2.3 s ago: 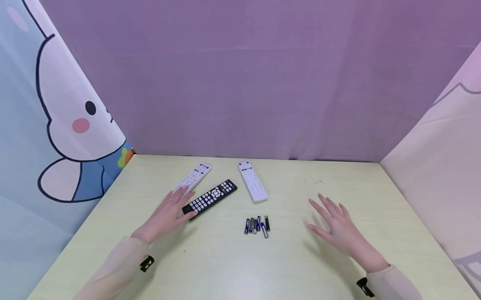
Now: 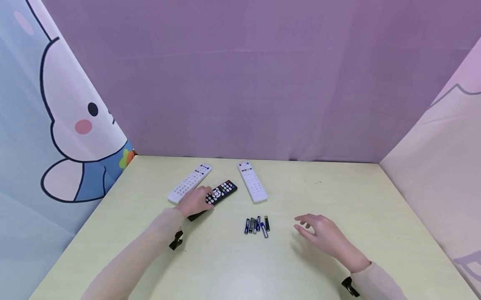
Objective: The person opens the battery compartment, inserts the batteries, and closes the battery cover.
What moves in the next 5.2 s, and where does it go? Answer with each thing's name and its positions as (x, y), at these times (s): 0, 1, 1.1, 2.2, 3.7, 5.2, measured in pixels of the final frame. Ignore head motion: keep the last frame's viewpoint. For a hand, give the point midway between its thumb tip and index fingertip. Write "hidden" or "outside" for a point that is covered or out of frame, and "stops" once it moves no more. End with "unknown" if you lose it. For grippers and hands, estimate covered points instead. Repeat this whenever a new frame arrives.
black remote control: (213, 198) (217, 196) (218, 195) (230, 198) (234, 202) (232, 208)
left hand: (212, 202) (215, 196) (215, 196) (224, 199) (217, 188) (207, 185)
right hand: (295, 224) (293, 225) (293, 225) (266, 228) (250, 230) (250, 236)

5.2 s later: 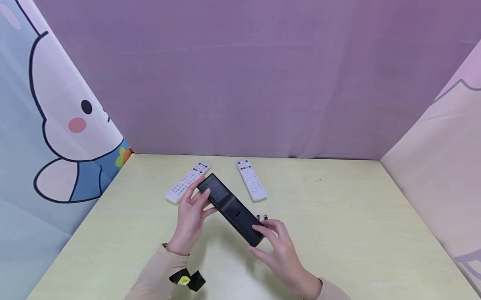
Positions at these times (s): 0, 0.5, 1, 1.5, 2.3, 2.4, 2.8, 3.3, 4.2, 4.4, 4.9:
black remote control: (231, 209) (232, 211) (235, 216) (235, 218) (235, 218) (236, 218) (237, 218) (237, 217) (233, 216) (232, 216) (228, 217)
black battery cover: (245, 224) (246, 226) (247, 233) (247, 234) (248, 235) (248, 235) (249, 236) (252, 235) (254, 229) (255, 225) (267, 219)
left hand: (205, 184) (208, 186) (213, 189) (216, 189) (218, 189) (220, 189) (219, 191) (217, 189) (212, 190) (212, 190) (207, 191)
right hand: (249, 238) (247, 236) (246, 232) (240, 235) (239, 239) (239, 239) (240, 239) (244, 233) (248, 228) (251, 225) (264, 217)

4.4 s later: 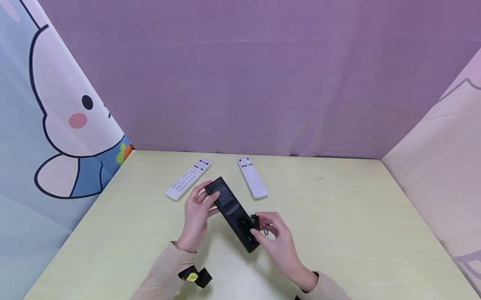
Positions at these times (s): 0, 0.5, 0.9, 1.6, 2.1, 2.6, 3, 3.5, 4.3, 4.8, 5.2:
black remote control: (233, 214) (229, 215) (227, 216) (221, 217) (218, 220) stops
black battery cover: (256, 223) (268, 217) (282, 217) (291, 219) (292, 220) (292, 220) (291, 220) (290, 220) (296, 221) (301, 221) (301, 221)
left hand: (213, 188) (208, 189) (204, 190) (200, 191) (197, 193) stops
right hand: (252, 223) (266, 216) (277, 214) (286, 219) (286, 221) (286, 222) (286, 222) (285, 222) (272, 213) (265, 215) (264, 216)

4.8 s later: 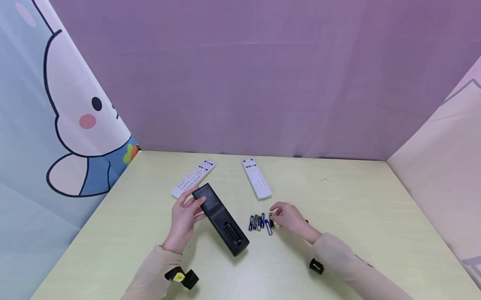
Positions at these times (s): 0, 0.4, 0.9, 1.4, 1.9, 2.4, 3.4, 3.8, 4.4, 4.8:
black remote control: (221, 220) (221, 219) (223, 220) (224, 219) (225, 219) (227, 218) (234, 219) stops
black and gold battery: (271, 221) (272, 220) (272, 221) (274, 220) (273, 215) (268, 216) (253, 226) (249, 229) stops
left hand: (200, 193) (200, 194) (201, 194) (203, 193) (203, 193) (205, 193) (212, 193) stops
right hand: (269, 215) (267, 216) (267, 217) (268, 219) (269, 213) (265, 212) (252, 219) (247, 223) (244, 225) (243, 227)

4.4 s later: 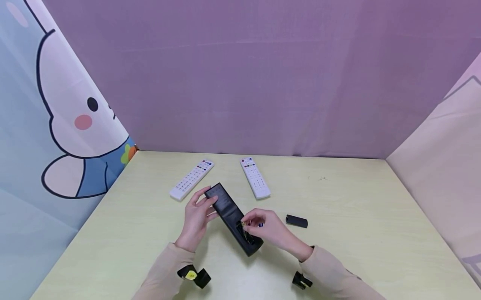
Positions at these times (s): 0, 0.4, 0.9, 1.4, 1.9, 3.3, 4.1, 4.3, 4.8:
right hand: (241, 226) (240, 228) (239, 232) (240, 240) (240, 241) (241, 244) (241, 244) (240, 243) (244, 228)

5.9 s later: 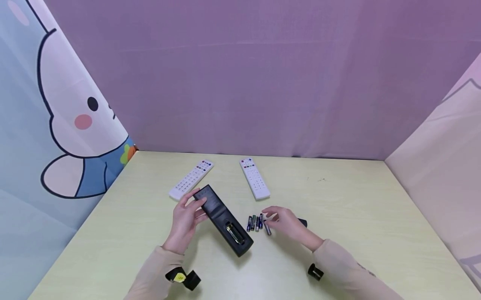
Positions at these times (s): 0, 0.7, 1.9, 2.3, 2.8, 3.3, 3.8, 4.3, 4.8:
blue and silver battery: (268, 228) (268, 227) (270, 224) (269, 221) (263, 219) (257, 223) (252, 227) stops
right hand: (263, 219) (263, 222) (265, 223) (265, 218) (263, 216) (259, 220) (253, 227) (249, 233) (248, 232)

